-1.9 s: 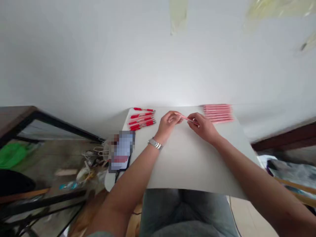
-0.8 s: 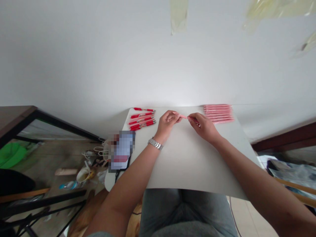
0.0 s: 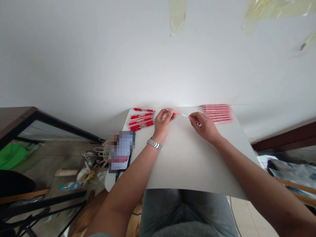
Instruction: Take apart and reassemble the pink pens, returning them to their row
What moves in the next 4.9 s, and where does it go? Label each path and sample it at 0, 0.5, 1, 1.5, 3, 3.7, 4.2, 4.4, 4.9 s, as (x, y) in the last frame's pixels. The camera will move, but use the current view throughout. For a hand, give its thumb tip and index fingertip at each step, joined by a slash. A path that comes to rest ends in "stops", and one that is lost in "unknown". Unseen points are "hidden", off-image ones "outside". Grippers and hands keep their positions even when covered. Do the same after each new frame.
pink pen grip section: (175, 113) (171, 111) (168, 112) (170, 116) (171, 119) (172, 123) stops
left hand: (172, 111)/(172, 112) (169, 109)/(168, 110) (171, 113)/(172, 114) (174, 117)/(174, 115) (174, 120)/(174, 118) (170, 116)/(172, 117) (178, 116)/(177, 113) (179, 117)/(179, 115) (179, 117)/(178, 116)

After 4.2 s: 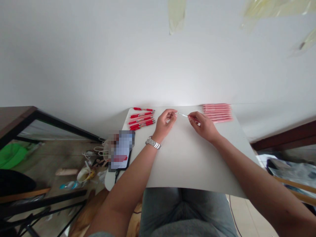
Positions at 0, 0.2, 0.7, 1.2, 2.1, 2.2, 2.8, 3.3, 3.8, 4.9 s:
left hand: (177, 115)/(177, 113) (179, 117)/(179, 114) (179, 116)/(178, 116) (177, 113)/(174, 114) (173, 112)/(170, 114) (173, 112)/(170, 113) (170, 116)/(170, 113) (169, 119)/(170, 116) (171, 119)/(171, 117) (166, 117)/(169, 114)

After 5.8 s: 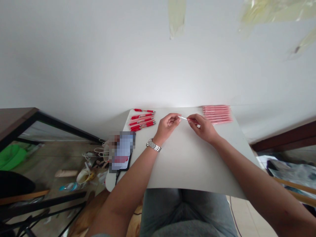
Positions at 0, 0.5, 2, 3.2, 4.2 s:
white pen refill: (183, 118) (182, 119) (165, 116) (166, 124) hidden
left hand: (182, 120)/(181, 117) (183, 121)/(182, 119) (166, 113)/(163, 109) (168, 120)/(169, 118) (174, 118)/(175, 116)

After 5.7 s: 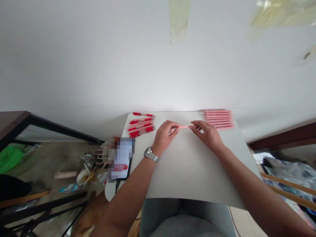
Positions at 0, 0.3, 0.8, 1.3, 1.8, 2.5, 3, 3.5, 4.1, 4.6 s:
small pink pen plunger: hidden hidden hidden hidden (175, 128) (186, 130) stops
left hand: (179, 128)/(180, 127) (178, 128)/(179, 126) (166, 122)/(167, 122) (167, 123)/(168, 123) (168, 123)/(168, 124) (167, 123)/(168, 123) (167, 123)/(168, 123) (167, 123)/(168, 124) (175, 127)/(176, 123) (176, 129)/(177, 127)
right hand: (192, 128)/(191, 124) (193, 128)/(189, 126) (193, 128)/(189, 126) (192, 128)/(189, 125) (193, 127)/(190, 125) (193, 126)/(191, 125) (196, 126)/(195, 126) (198, 126)/(197, 126) (194, 128)/(192, 127) (192, 129)/(189, 126)

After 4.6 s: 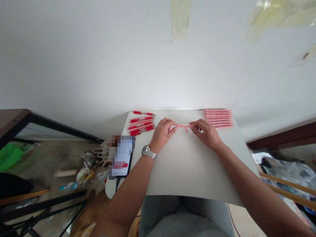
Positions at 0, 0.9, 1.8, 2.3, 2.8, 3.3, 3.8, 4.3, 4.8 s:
pink pen barrel: (185, 126) (186, 124) (187, 125) (187, 125) (189, 123) (190, 121) (190, 123) (188, 125) (189, 126)
left hand: (176, 127)/(177, 126) (167, 121)/(168, 122) stops
right hand: (192, 128)/(189, 125) (194, 126)/(192, 125) (194, 126)/(192, 124) (194, 126)/(192, 123) (195, 124)/(193, 123) (197, 124)/(197, 124) (195, 126)/(198, 128) (190, 129)/(196, 133) (193, 128)/(196, 132)

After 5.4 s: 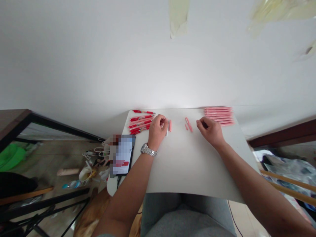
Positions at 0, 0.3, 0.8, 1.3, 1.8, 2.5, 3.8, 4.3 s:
left hand: (167, 120)/(166, 122) (167, 121)/(167, 122) (168, 121)/(167, 122) (169, 121)/(169, 123) (171, 122)/(172, 123) (178, 125)/(180, 121) (177, 123)/(179, 123) (172, 120)/(173, 119)
right hand: (198, 122)/(201, 127) (198, 121)/(201, 126) (193, 124)/(195, 126) (190, 127)/(192, 125) (192, 126)/(195, 126) (196, 123)/(196, 125) (194, 123)/(194, 124) (193, 124)/(193, 125)

